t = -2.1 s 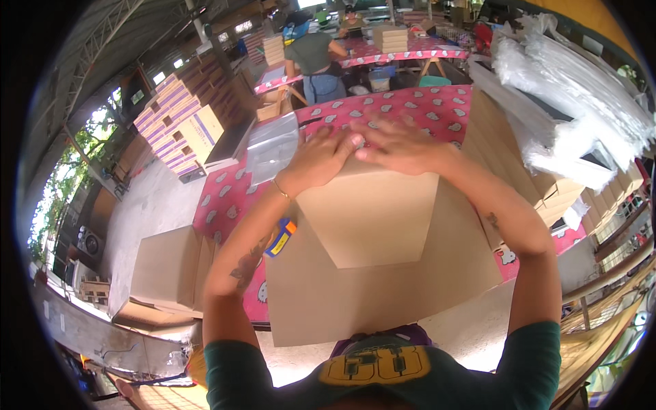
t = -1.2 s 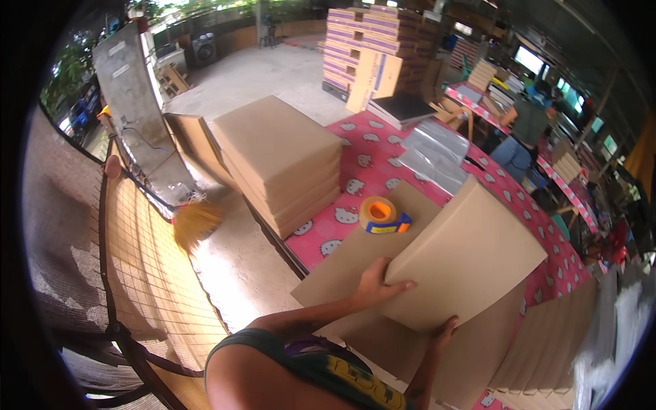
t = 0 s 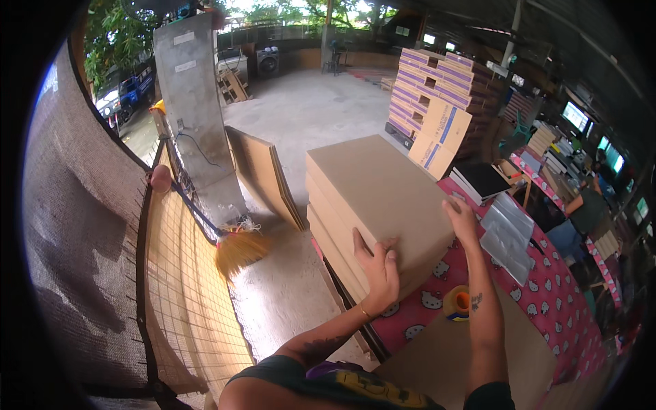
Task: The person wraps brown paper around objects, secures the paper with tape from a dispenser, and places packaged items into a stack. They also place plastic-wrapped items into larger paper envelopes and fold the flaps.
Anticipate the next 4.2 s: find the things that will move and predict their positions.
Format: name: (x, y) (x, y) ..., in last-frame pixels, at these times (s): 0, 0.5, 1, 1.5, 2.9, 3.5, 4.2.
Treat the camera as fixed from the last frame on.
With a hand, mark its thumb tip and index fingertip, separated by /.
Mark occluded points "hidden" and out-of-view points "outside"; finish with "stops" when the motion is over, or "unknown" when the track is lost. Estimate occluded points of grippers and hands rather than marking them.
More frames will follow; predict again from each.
brown paper-wrapped package: (379, 200) (422, 203) (447, 223) stops
left hand: (388, 252)/(392, 240) (384, 255)/(382, 232) (399, 262)/(389, 240) unknown
right hand: (444, 201)/(450, 196) (453, 211)/(454, 206) (459, 349)/(469, 340) unknown

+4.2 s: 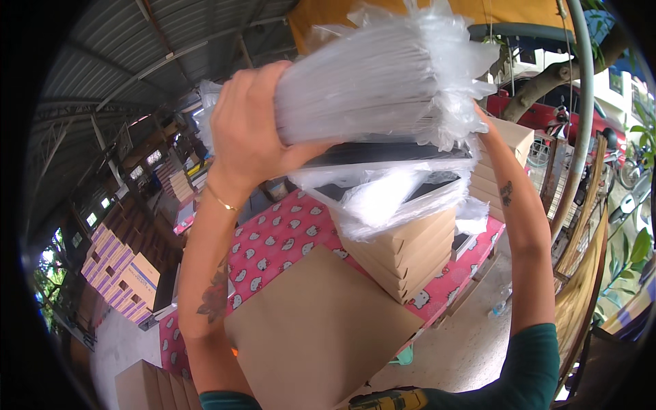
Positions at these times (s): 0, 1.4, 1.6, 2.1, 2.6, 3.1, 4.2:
bundle of plastic-wrapped black sheets: (359, 90) (247, 352) (266, 359) (263, 365) (258, 366) (256, 365) (245, 353)
left hand: (325, 137)/(285, 65) (231, 385)/(218, 375) (243, 389)/(232, 374) (242, 395)/(233, 381) (231, 357)/(218, 343) (277, 351)/(256, 326) (256, 376)/(241, 359)
right hand: (437, 112)/(432, 80) (292, 343)/(279, 308) (315, 346)/(318, 305) (305, 329)/(300, 317) (304, 331)/(300, 320) (303, 331)/(300, 320) (226, 367)/(210, 325)

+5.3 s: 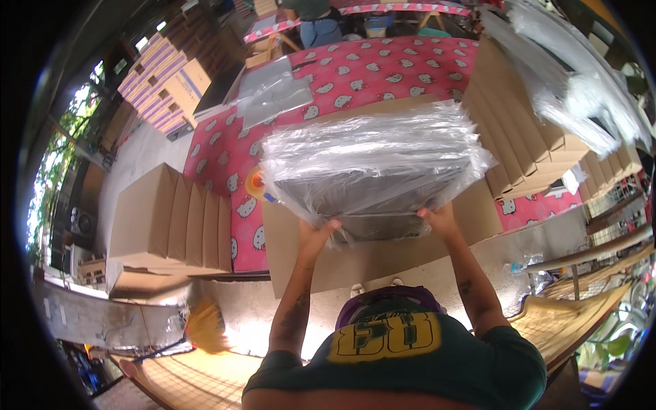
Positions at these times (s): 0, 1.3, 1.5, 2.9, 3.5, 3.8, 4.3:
bundle of plastic-wrapped black sheets: (371, 174) (361, 191) (368, 187) (361, 189) stops
brown wrapping paper sheet: (379, 256) (379, 256) (379, 256) (356, 207) (356, 199) (356, 202) (363, 206)
orange and blue tape dispenser: (258, 186) (258, 186) (258, 186) (258, 186) (233, 160) (239, 160) (239, 160)
left hand: (340, 218)/(327, 198) (327, 207)/(318, 219) (323, 200)/(322, 207) (258, 217)/(251, 213) (250, 178)/(244, 166) (270, 213)/(258, 204) (289, 255)/(275, 246)
right hand: (417, 213)/(426, 183) (402, 206)/(405, 209) (407, 209)/(410, 214) (470, 216)/(465, 212) (469, 225)/(469, 208) (475, 229)/(475, 210) (430, 215)/(440, 184)

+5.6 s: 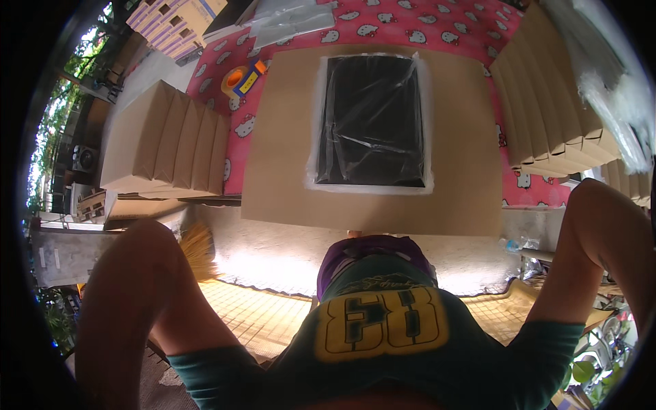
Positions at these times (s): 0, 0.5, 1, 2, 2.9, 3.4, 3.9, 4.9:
brown wrapping paper sheet: (371, 141) (371, 141) (371, 141) (378, 134) (381, 133) (354, 134) (378, 123) (371, 121)

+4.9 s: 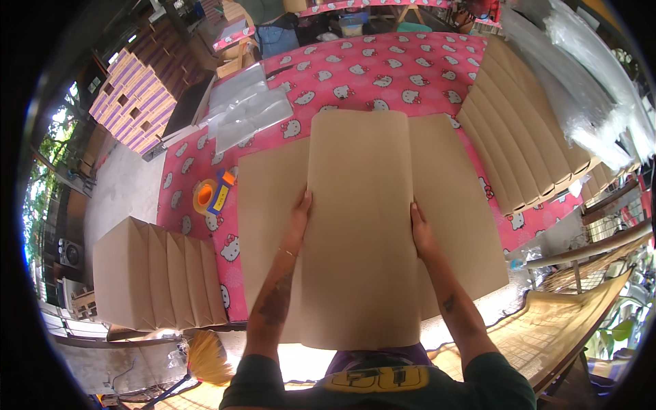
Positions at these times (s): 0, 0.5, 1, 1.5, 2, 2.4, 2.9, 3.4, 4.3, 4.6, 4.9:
brown wrapping paper sheet: (361, 225) (368, 228) (369, 231) (359, 237) (377, 234) (376, 230) (365, 237) (348, 242) (361, 227) (375, 232) (380, 238)
orange and blue tape dispenser: (213, 195) (213, 195) (213, 195) (213, 195) (213, 195) (213, 195) (213, 195) (213, 195) (263, 158) (362, 190) (368, 202)
left hand: (307, 192)/(308, 183) (339, 176)/(336, 165) (366, 203)/(358, 177) (371, 224)/(362, 203) (366, 203)/(359, 211) (374, 213)/(367, 219) (383, 229)/(372, 212) (331, 325)/(303, 314) (258, 170)/(253, 146) (353, 187)/(347, 170) (357, 203)/(355, 184)
right hand: (412, 202)/(408, 197) (408, 234)/(421, 226) (381, 235)/(381, 214) (379, 231)/(378, 210) (369, 247)/(367, 210) (368, 245)/(368, 210) (382, 215)/(386, 207) (381, 221)/(385, 211) (387, 221)/(391, 215) stops

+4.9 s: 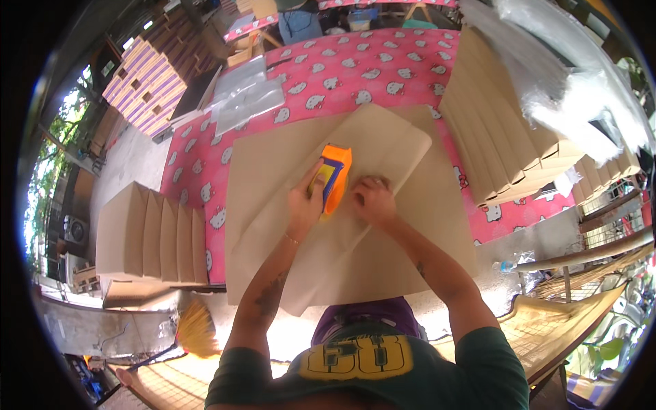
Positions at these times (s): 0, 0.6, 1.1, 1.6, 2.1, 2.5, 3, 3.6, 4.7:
brown wrapping paper sheet: (336, 210) (335, 207) (335, 207) (339, 205) (341, 206) (345, 205) (345, 202) (334, 211) (312, 210)
orange and blue tape dispenser: (332, 179) (333, 206) (337, 203) (355, 187) (347, 195) (346, 194) (311, 234) (224, 292) (200, 182)
left hand: (319, 178)/(319, 162) (320, 199)/(323, 182) (328, 197)/(328, 179) (365, 168)/(364, 162) (368, 167)/(357, 170) (366, 166)/(357, 168) (332, 222)/(326, 220) (258, 291)/(254, 280) (264, 188)/(265, 178)
right hand: (357, 198)/(356, 193) (350, 169)/(348, 179) (352, 175)/(349, 176) (378, 157)/(380, 151) (373, 166)/(367, 158) (368, 160)/(362, 156) (360, 185)/(357, 161) (360, 183)/(359, 156) (377, 183)/(399, 173)

